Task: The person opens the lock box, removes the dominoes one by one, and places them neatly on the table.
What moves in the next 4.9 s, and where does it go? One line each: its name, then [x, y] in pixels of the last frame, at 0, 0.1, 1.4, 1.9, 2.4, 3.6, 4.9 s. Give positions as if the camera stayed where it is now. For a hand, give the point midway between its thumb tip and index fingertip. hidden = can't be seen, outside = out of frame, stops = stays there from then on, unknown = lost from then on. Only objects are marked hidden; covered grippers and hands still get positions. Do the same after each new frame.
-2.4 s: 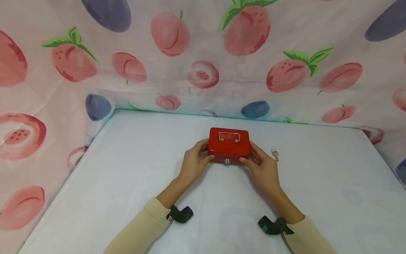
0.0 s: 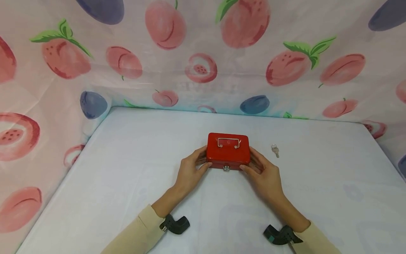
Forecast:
right hand: [246, 157] [246, 157] [247, 155] [247, 154] [248, 154] [249, 155] [252, 148]

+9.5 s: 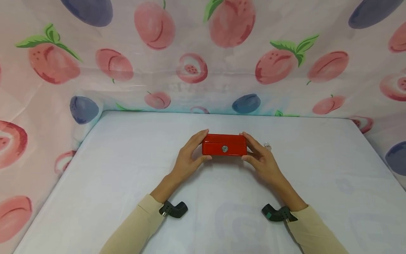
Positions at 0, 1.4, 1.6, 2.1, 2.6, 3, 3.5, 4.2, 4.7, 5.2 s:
right hand: [244, 146] [275, 144] [272, 147] [270, 149] [273, 148] [270, 149] [271, 150] [274, 152] [275, 152] [274, 145]

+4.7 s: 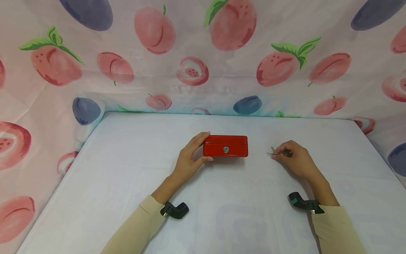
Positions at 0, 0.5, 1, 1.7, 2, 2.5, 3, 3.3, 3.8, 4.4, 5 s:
small silver keys on a ring: [273, 152] [272, 146] [270, 145] [264, 146] [262, 144] [259, 144] [249, 152] [242, 153] [234, 154] [230, 153] [229, 152]
right hand: [276, 155] [275, 147] [273, 144] [266, 143] [265, 142] [261, 143] [251, 151] [245, 154] [237, 155] [233, 152] [230, 152]

